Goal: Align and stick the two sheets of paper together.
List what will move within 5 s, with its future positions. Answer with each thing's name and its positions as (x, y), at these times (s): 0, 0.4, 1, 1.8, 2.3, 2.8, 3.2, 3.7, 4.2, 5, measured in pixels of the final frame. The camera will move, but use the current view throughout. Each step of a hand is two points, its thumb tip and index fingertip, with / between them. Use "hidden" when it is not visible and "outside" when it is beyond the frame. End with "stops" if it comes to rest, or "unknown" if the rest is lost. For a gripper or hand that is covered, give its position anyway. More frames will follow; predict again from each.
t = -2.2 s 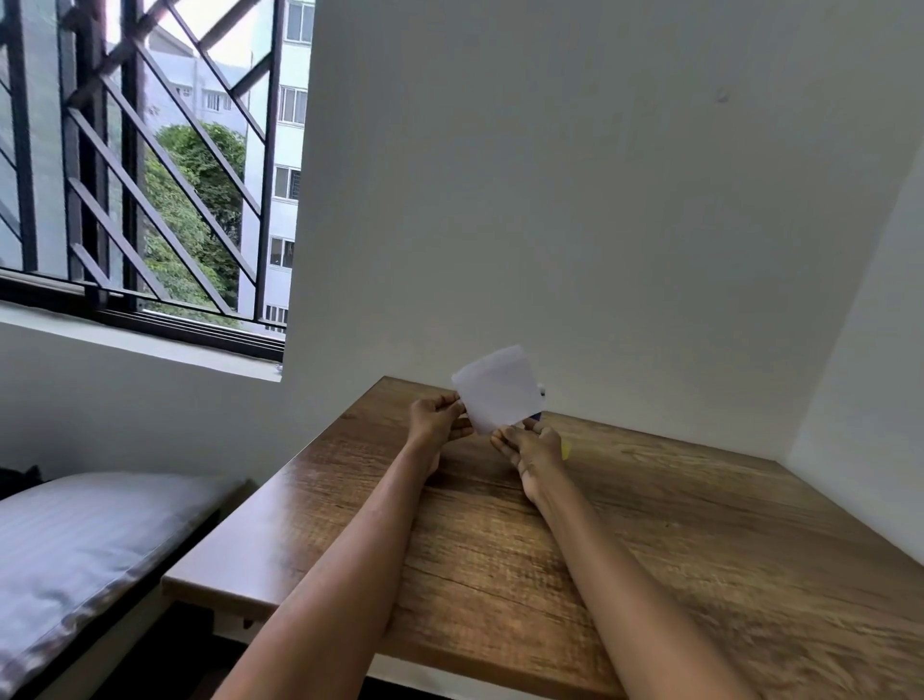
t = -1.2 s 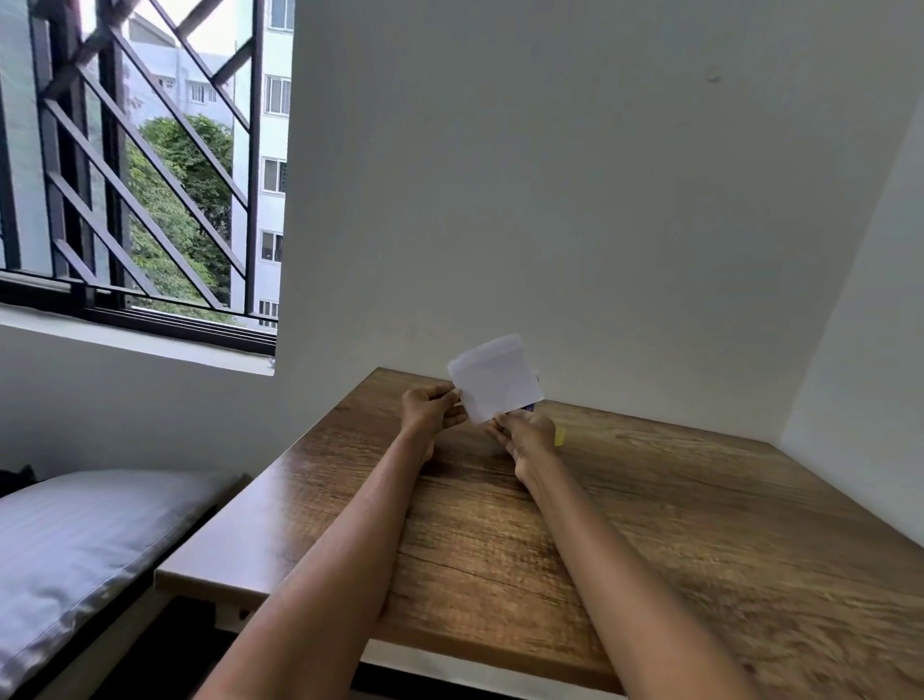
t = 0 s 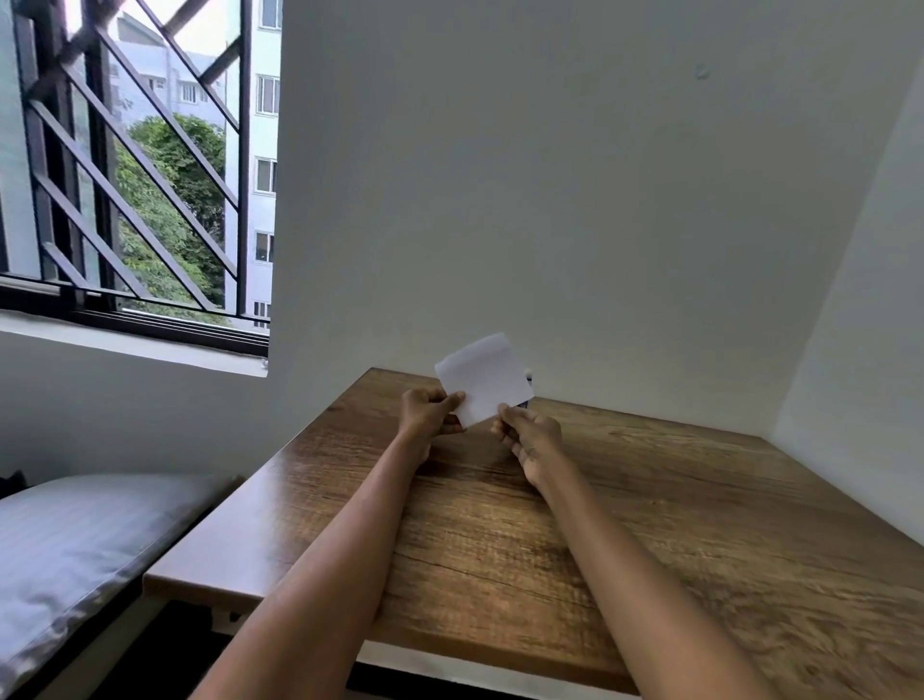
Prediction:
white paper sheets stuck together: (484, 380) (485, 381) (486, 382) (478, 385) (478, 384) (492, 396) (503, 383) (512, 381) (488, 405) (500, 435)
left hand: (463, 394)/(462, 398) (464, 397)/(462, 400) (465, 400)/(461, 401) (464, 396)/(460, 400) (464, 396)/(459, 400) (477, 405)/(474, 408) (490, 409)/(485, 407) (455, 383)/(458, 388) (466, 388)/(464, 396) (490, 409)/(483, 413)
right hand: (497, 407)/(498, 410) (502, 404)/(504, 408) (506, 404)/(506, 409) (513, 402)/(511, 408) (511, 407)/(509, 406) (513, 401)/(513, 408) (514, 403)/(516, 407) (520, 404)/(522, 404) (490, 403)/(504, 408) (506, 393)/(519, 408)

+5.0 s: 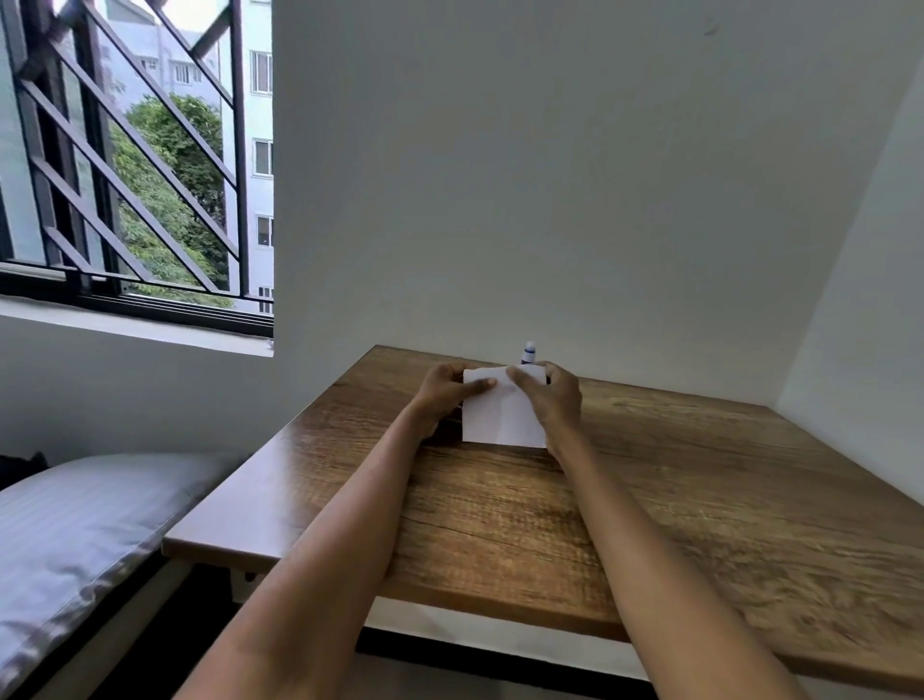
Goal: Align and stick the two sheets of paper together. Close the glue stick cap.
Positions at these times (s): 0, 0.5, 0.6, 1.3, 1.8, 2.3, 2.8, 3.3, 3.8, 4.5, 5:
white paper sheets stuck together: (504, 406) (506, 401) (503, 400) (503, 359) (489, 361) (505, 373) (507, 396) (494, 396) (492, 396) (639, 388) (662, 423)
left hand: (494, 380)/(487, 384) (482, 369)/(489, 377) (480, 365)/(480, 375) (469, 358)/(465, 365) (483, 372)/(477, 374) (499, 384)/(492, 383) (497, 379)/(489, 378) (461, 354)/(473, 375) (454, 352)/(457, 363) (594, 397)/(577, 384) (625, 413)/(620, 405)
right hand: (509, 364)/(522, 378) (538, 356)/(533, 386) (530, 357)/(528, 383) (530, 364)/(519, 372) (520, 370)/(510, 372) (514, 359)/(520, 373) (514, 364)/(524, 378) (535, 359)/(536, 393) (532, 374)/(529, 395) (678, 392)/(680, 393) (684, 426)/(696, 424)

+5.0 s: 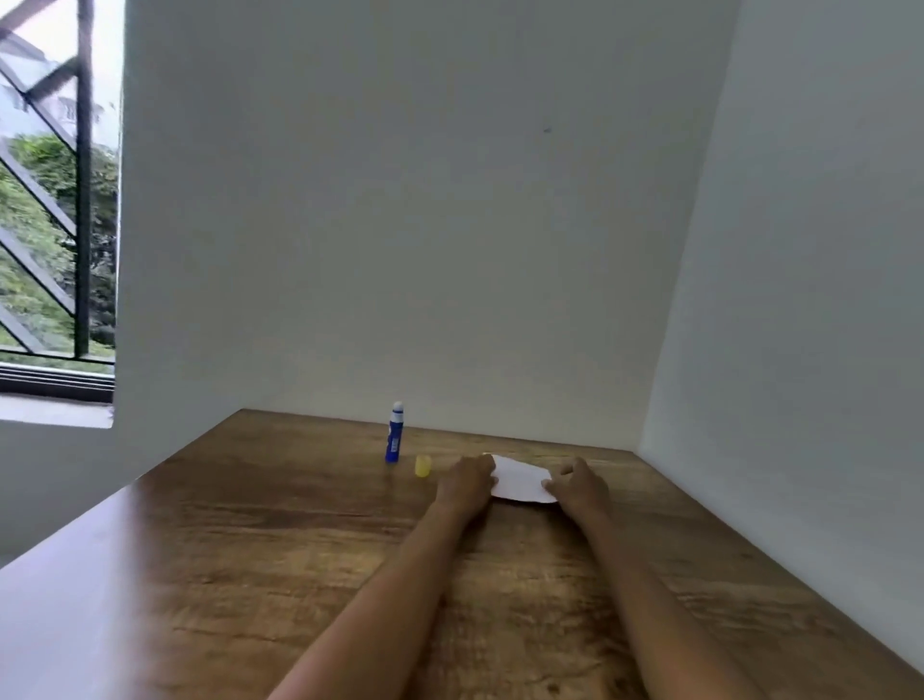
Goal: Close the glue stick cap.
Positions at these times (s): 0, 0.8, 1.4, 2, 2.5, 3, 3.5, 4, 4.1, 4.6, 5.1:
blue glue stick: (394, 433) (394, 433) (394, 424) (395, 419) (419, 408) (418, 409) (407, 408) (412, 413) (414, 409) (413, 411) (416, 416)
left hand: (490, 472)/(488, 463) (377, 445)/(366, 439) (409, 428)/(403, 430) (405, 420)/(414, 418) (431, 410)/(436, 404) (428, 411)/(435, 402) (419, 412)/(428, 404) (424, 413)/(433, 402) (425, 409)/(434, 399) (426, 412)/(434, 403) (428, 417)/(435, 407)
right hand: (544, 481)/(555, 478) (420, 432)/(416, 430) (425, 416)/(426, 410) (403, 441)/(396, 452) (412, 431)/(416, 430) (412, 435)/(414, 436) (411, 434)/(411, 434) (410, 433)/(411, 436) (411, 431)/(429, 433) stops

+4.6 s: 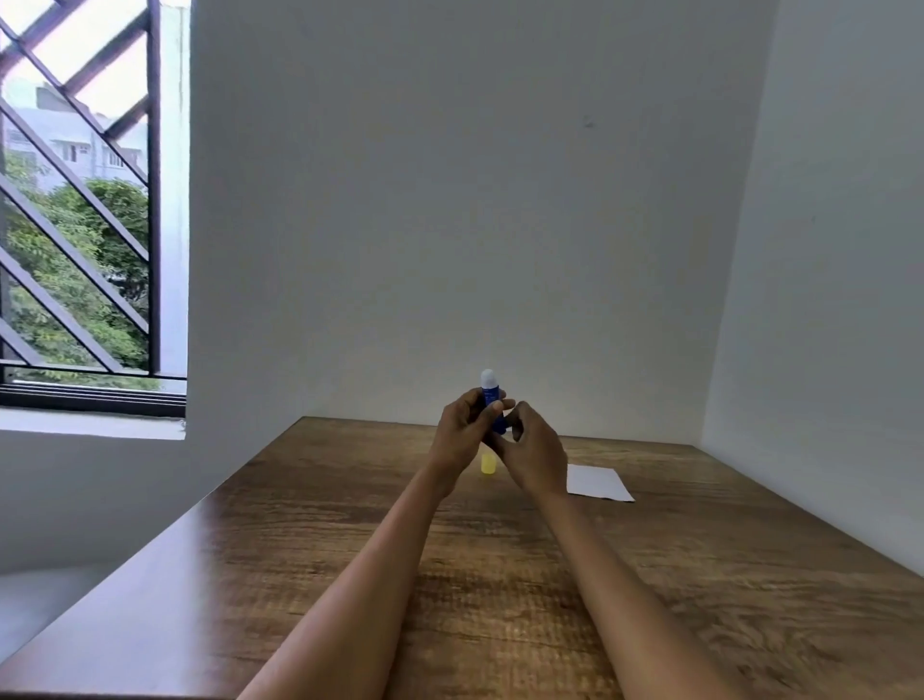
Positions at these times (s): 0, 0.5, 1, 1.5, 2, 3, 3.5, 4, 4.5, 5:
right hand: (481, 423)/(500, 422) (479, 428)/(499, 428) (497, 423)/(508, 410) (492, 420)/(511, 417) (487, 426)/(504, 420) (491, 423)/(501, 405) (492, 426)/(506, 406) (493, 423)/(502, 406) (493, 424)/(498, 406) (488, 447)/(501, 420)

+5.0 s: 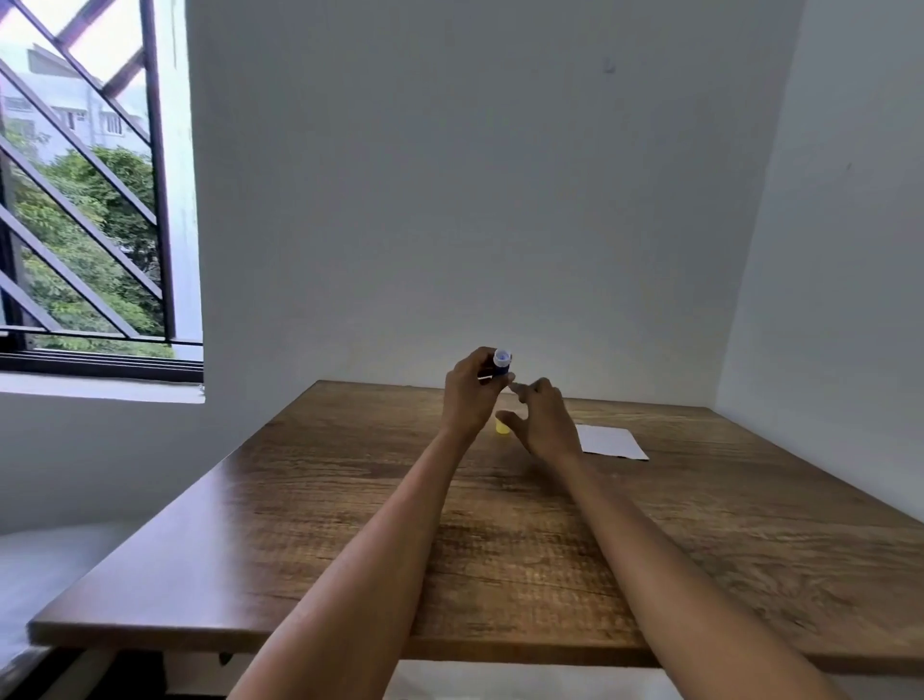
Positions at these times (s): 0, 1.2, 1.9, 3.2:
blue glue stick: (495, 365) (477, 382) (487, 382) (519, 407)
yellow glue stick cap: (501, 426) (496, 361) (499, 360) (521, 386)
left hand: (507, 376)/(504, 360) (487, 390)/(483, 376) (499, 387)/(496, 374) (503, 380)/(510, 402)
right hand: (500, 407)/(513, 382) (495, 355)/(502, 353) (488, 359)/(505, 353) (509, 426)/(520, 417)

